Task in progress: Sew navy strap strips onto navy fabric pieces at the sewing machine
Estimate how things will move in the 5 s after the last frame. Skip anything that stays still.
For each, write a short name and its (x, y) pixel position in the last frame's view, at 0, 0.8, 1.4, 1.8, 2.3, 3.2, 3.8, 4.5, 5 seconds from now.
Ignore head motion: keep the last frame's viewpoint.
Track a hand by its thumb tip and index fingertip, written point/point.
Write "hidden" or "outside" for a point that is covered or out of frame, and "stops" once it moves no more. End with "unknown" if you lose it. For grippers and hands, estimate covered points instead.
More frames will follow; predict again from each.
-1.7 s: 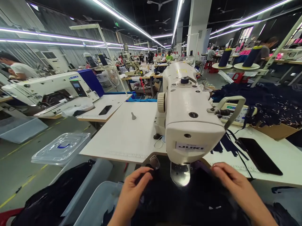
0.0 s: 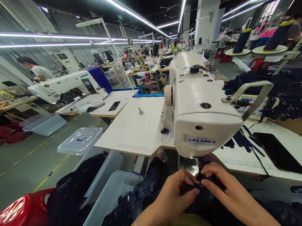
navy lace fabric piece: (201, 200) (201, 203) (200, 205) (201, 204) (199, 191) (199, 188) (197, 198) (198, 202) (196, 198)
navy strap with metal slider: (200, 178) (218, 184) (218, 186) (208, 176) (201, 164) (200, 162) (210, 172) (211, 184) (200, 165)
left hand: (198, 192)/(192, 189) (200, 190)/(197, 192) (200, 188)/(195, 191) (200, 192)/(194, 189) (192, 185)/(196, 175) (190, 181)/(198, 174) (198, 179)/(193, 177) (193, 179)/(193, 181) (192, 177)/(190, 174)
right hand: (203, 180)/(199, 173) (203, 187)/(206, 191) (204, 189)/(204, 193) (202, 182)/(198, 180) (194, 164)/(197, 166) (197, 165)/(205, 173) (204, 180)/(200, 181) (204, 186)/(196, 184) (197, 173)/(194, 172)

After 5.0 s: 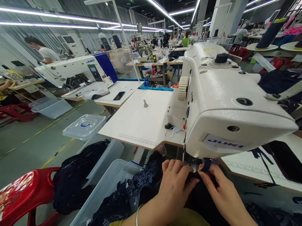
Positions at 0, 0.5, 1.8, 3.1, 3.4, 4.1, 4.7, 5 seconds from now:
navy lace fabric piece: (199, 198) (203, 189) (207, 187) (200, 180) (187, 179) (161, 177) (204, 193) (205, 196)
left hand: (197, 177)/(195, 173) (192, 182)/(200, 176) (197, 175)/(198, 162) (195, 176)/(195, 173) unknown
right hand: (202, 173)/(199, 172) (203, 159)/(200, 157) (199, 151)/(195, 153) unknown

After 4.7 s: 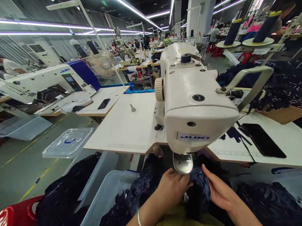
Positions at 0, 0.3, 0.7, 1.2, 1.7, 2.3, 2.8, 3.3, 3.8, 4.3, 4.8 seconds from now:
navy lace fabric piece: (197, 187) (198, 189) (201, 186) (197, 186) (185, 184) (192, 181) (195, 180) stops
left hand: (191, 185)/(188, 183) (192, 190)/(188, 189) (194, 186)/(191, 183) (205, 202)/(194, 174) (179, 164)/(179, 162) (182, 170)/(186, 159) (183, 168)/(186, 158) (182, 168)/(185, 158) (181, 168)/(183, 157) (192, 181)/(186, 159) (186, 174)/(187, 160)
right hand: (198, 167)/(192, 173) (198, 169)/(195, 176) (199, 163)/(197, 170) (197, 173)/(194, 175) (185, 162)/(186, 161) (190, 150)/(196, 157) (190, 148)/(189, 153) (191, 149)/(188, 152) (191, 149)/(191, 154) stops

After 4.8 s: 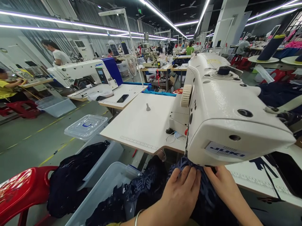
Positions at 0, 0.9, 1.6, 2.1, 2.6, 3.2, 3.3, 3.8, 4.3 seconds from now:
navy lace fabric piece: (204, 193) (204, 192) (203, 192) (209, 196) (221, 210) (218, 201) (222, 205) (217, 201) (207, 199)
navy strap strip: hidden hidden hidden hidden hidden (254, 150) (254, 150) (253, 156) (255, 158)
left hand: (197, 185)/(199, 172) (195, 183)/(198, 169) (194, 182)/(198, 168) (201, 206)/(205, 190) (204, 188)/(203, 195) (201, 179)/(198, 174) (206, 185)/(200, 174) (203, 184)/(203, 175) (202, 186)/(203, 177)
right hand: (204, 163)/(204, 165) (204, 163)/(207, 174) (206, 162)/(201, 160) (216, 174)/(218, 186) (226, 190)/(216, 186) (251, 149)/(250, 149) (253, 150)/(253, 148) (253, 163)/(254, 161) (248, 160)/(244, 163)

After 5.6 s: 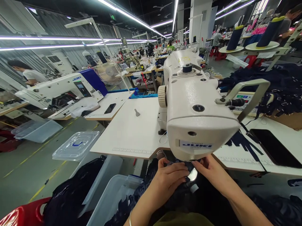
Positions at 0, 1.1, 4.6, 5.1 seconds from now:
navy lace fabric piece: (189, 191) (195, 191) (196, 178) (198, 183)
left hand: (186, 178)/(190, 174) (194, 183)/(193, 171) (198, 179)/(191, 165) (192, 177)/(193, 165)
right hand: (192, 159)/(193, 156) (193, 156)/(192, 157) (186, 150)/(185, 150) unknown

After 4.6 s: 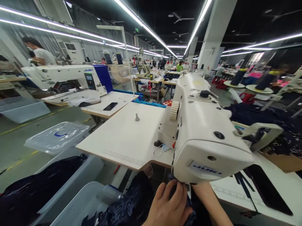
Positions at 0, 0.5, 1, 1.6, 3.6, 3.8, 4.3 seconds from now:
navy lace fabric piece: (190, 204) (192, 212) outside (191, 215) (206, 213) (205, 216) (185, 210)
left hand: (193, 206)/(187, 187) (187, 203)/(189, 189) outside (183, 213)/(193, 198) outside/(191, 191) outside/(184, 194) (178, 208)/(187, 198)

